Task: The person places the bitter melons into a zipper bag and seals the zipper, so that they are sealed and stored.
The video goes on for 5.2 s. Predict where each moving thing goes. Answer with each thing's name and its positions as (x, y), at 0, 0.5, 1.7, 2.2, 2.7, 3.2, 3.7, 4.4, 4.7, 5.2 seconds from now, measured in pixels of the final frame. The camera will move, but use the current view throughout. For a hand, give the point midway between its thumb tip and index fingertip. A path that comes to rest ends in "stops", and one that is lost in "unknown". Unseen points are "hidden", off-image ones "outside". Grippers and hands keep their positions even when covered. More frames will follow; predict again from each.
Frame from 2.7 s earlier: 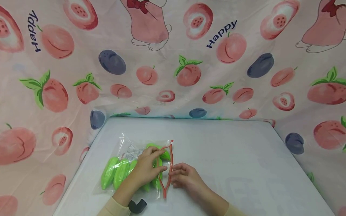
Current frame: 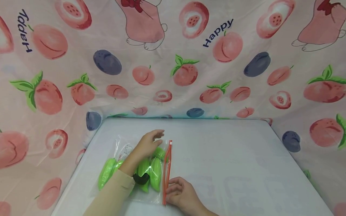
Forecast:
clear zipper bag of green bitter melons: (133, 170) (133, 169) (138, 172) (142, 176) (144, 179) (146, 181) (148, 183) (150, 182) (153, 182) (155, 183)
right hand: (167, 190) (167, 189) (176, 186) (181, 186) (185, 184) (188, 181) (192, 179) (197, 175) (199, 173) (197, 166)

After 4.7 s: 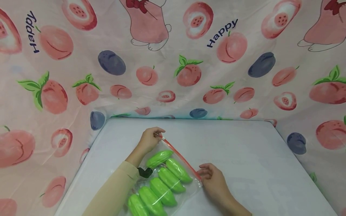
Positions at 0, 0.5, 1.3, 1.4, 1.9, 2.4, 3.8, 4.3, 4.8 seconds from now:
clear zipper bag of green bitter melons: (156, 182) (157, 183) (159, 183) (160, 183) (160, 184) stops
left hand: (164, 135) (165, 135) (169, 135) (170, 135) (173, 135) stops
right hand: (202, 174) (200, 167) (188, 151) (187, 150) (181, 144) (179, 139) (178, 139) (178, 140) (179, 141)

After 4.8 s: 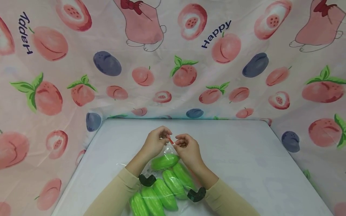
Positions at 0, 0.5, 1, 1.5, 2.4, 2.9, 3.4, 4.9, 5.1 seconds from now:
left hand: (171, 137) (170, 136) (169, 135) (167, 135) (164, 133) (162, 133) (161, 133) (158, 131) (157, 131)
right hand: (175, 141) (175, 143) (175, 143) (176, 144) (177, 147) (178, 149) (179, 150) (183, 152) (184, 152)

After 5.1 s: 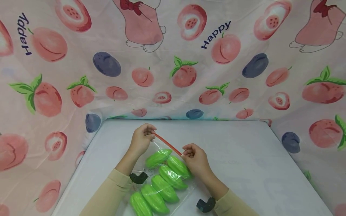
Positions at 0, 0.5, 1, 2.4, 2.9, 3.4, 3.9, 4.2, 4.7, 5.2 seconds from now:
clear zipper bag of green bitter melons: (159, 181) (160, 180) (161, 179) (160, 177) (160, 178) (162, 178) (163, 178) (164, 178) (166, 178) (168, 178)
left hand: (157, 132) (156, 132) (155, 132) (151, 131) (150, 131) (150, 132) (149, 133) (148, 134) (148, 135) (148, 137)
right hand: (184, 153) (185, 154) (187, 154) (190, 154) (192, 155) (194, 156) (197, 156) (199, 155) (201, 153) (202, 149)

